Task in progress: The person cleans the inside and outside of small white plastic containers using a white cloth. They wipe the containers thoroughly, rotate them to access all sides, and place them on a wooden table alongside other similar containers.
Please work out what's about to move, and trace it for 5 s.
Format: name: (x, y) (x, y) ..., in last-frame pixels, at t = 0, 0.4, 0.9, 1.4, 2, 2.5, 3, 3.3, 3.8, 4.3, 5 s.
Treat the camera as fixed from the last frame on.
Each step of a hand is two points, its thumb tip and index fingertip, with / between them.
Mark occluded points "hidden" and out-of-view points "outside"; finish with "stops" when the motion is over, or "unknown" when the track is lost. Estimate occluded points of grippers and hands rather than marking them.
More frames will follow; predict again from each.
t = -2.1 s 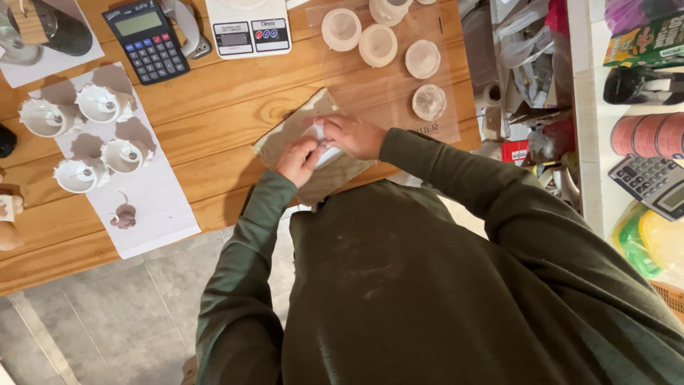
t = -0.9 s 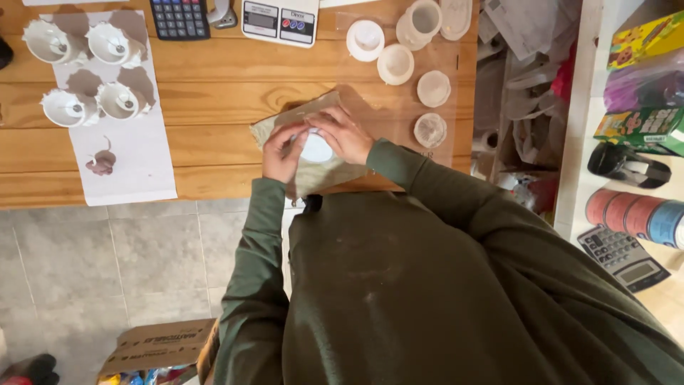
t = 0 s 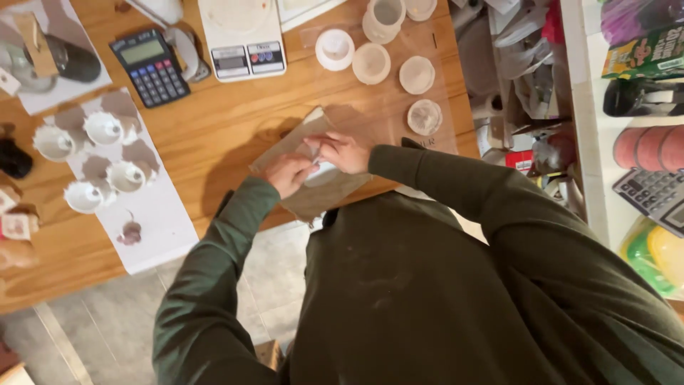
white cup-shaped container: (318, 161) (310, 159) (314, 158) (370, 188) (386, 190) (360, 171) (342, 165) (344, 168) (348, 168) stops
left hand: (312, 170)/(303, 177) (309, 171)/(295, 183) (309, 160)/(302, 171) (314, 175)/(322, 166) (363, 188)/(368, 184) (339, 165)/(341, 164) (321, 151)/(318, 151) (350, 170)/(328, 149) (356, 185)/(335, 155) (373, 175)/(338, 150) (373, 172)/(346, 153)
right hand: (318, 153)/(325, 149) (318, 162)/(318, 156) (309, 189)/(325, 126) (405, 198)/(342, 153) (382, 146)/(366, 157) (356, 151)/(349, 139) (343, 170)/(333, 142) (349, 167)/(338, 141) (350, 160)/(343, 145) (344, 151)/(345, 149) (347, 154)/(345, 151)

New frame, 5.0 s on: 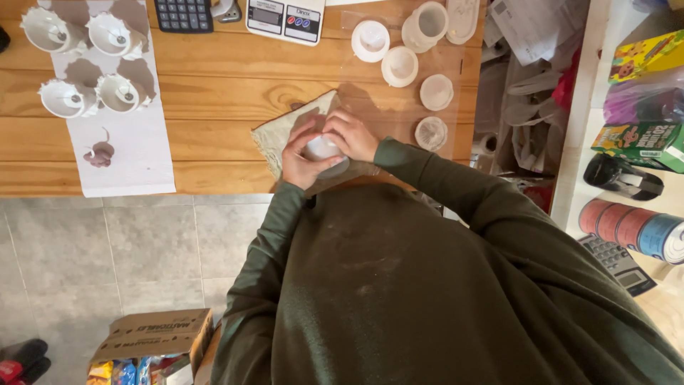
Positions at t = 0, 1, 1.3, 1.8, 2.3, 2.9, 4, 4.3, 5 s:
white cup-shaped container: (324, 152) (336, 142) (350, 129) (325, 144) (325, 138) (326, 135) (325, 146) (328, 148) (321, 141)
left hand: (344, 159)/(324, 134) (354, 188)/(307, 134) (278, 164)/(247, 152) (314, 146)/(309, 167) (308, 133)/(302, 144) (301, 126)/(307, 148) (320, 137)/(305, 151) (305, 133)/(305, 151) (304, 127)/(310, 121)
right hand: (324, 133)/(323, 130) (366, 127)/(334, 141) (353, 153)/(351, 113) (312, 167)/(333, 118) (332, 127)/(345, 143) (348, 118)/(348, 139) (341, 132)/(348, 147) (347, 124)/(350, 142) (336, 124)/(331, 126)

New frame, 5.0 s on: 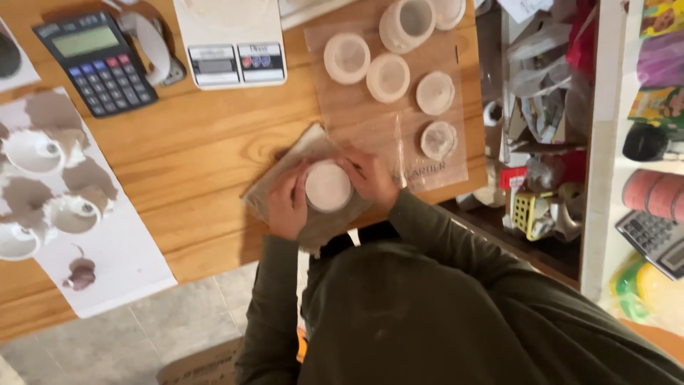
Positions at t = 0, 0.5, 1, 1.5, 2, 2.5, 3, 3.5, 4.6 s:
white cup-shaped container: (327, 185) (324, 181) (325, 184) (330, 183) (394, 287) (423, 379) (412, 363) outside (367, 257)
left hand: (305, 175)/(309, 164) (301, 170)/(297, 176) (295, 174)/(303, 176) (296, 180)/(309, 187) (384, 337)/(363, 305) (443, 378)/(399, 355) (413, 362)/(384, 311) outside/(414, 323) (381, 264)/(352, 247)
right hand: (339, 160)/(334, 161) (333, 154)/(335, 154) (339, 154)/(338, 165) (346, 153)/(346, 166) (412, 325)/(395, 238) outside/(415, 345) outside/(458, 363) outside (367, 209)/(367, 201)

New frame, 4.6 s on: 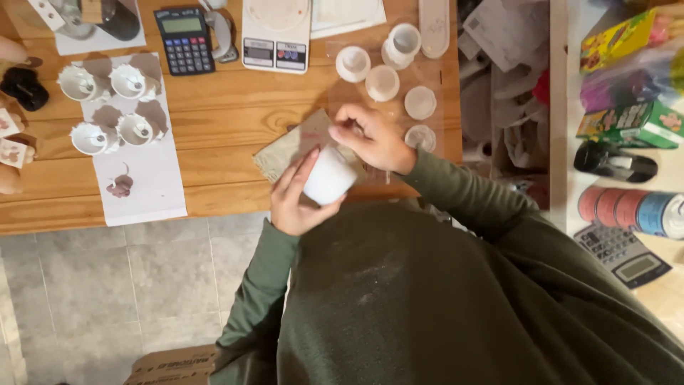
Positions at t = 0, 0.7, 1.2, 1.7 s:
white cup-shaped container: (330, 175) (339, 204) (339, 209) (334, 200)
left hand: (343, 192)/(318, 151) (337, 213)/(324, 178) (325, 199)/(320, 191) (322, 196)/(320, 180)
right hand: (333, 132)/(335, 130) (349, 188)/(348, 179) (345, 197)/(342, 181) (343, 215)/(338, 177)

